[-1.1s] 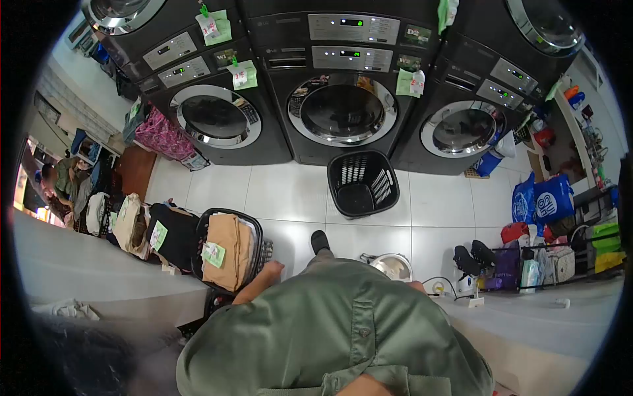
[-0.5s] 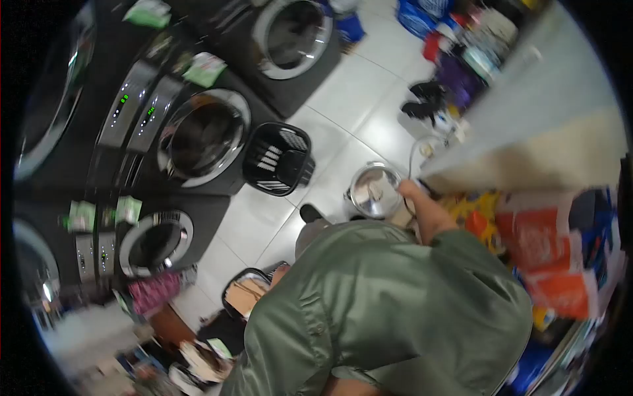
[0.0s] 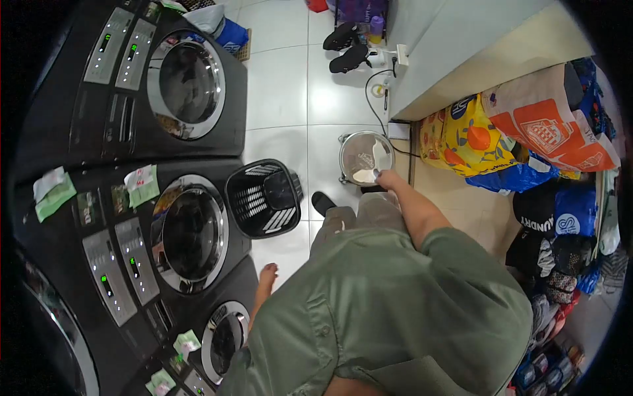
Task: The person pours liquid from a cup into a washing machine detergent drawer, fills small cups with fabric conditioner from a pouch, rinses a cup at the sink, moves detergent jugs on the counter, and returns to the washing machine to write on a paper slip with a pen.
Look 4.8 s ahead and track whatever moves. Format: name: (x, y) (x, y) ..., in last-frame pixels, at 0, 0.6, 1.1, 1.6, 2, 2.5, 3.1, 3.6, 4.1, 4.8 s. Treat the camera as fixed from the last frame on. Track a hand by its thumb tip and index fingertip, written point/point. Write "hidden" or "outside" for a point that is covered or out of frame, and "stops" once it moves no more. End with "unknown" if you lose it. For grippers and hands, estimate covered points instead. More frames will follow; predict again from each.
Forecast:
purple pen: hidden hidden hidden hidden hidden (380, 112) (288, 164) (263, 186) (204, 185) (151, 183)
green paper slip with white tag: (141, 185) (141, 185) (141, 185) (141, 185) (141, 185) (141, 185) (141, 185) (147, 165) (148, 185) (151, 188)
left hand: (275, 266)/(276, 265) (344, 166)/(340, 153) (361, 153)/(358, 139) unknown
right hand: (376, 180)/(380, 178) (388, 142)/(394, 141) (400, 124)/(401, 120) (398, 123)/(399, 123) (395, 122)/(396, 122) (378, 117)/(380, 112) (284, 163)/(284, 169) (254, 180)/(259, 187) (193, 184)/(196, 187) (148, 199)/(150, 198)

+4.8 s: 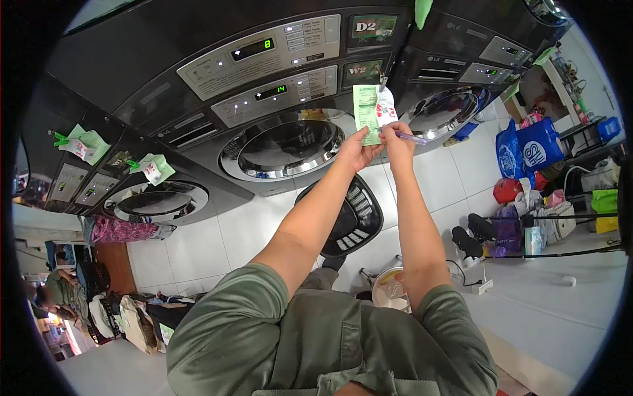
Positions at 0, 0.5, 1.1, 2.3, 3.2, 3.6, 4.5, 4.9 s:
purple pen: (408, 137) (410, 139) (430, 290) hidden hidden hidden hidden hidden
green paper slip with white tag: (373, 112) (371, 113) (370, 96) stops
left hand: (366, 126)/(377, 126) (362, 125)/(373, 125) (327, 254)/(320, 255) (365, 286)/(370, 279) (282, 341)/(280, 339) (294, 360)/(292, 359) (223, 315)/(224, 317) (222, 305)/(224, 306)
right hand: (385, 128)/(385, 129) (392, 129)/(391, 131) (436, 282)/(429, 281) (419, 303)/(425, 304) (403, 287)/(404, 284) (375, 288)/(376, 283) (304, 271)/(306, 268) (311, 269)/(312, 264)

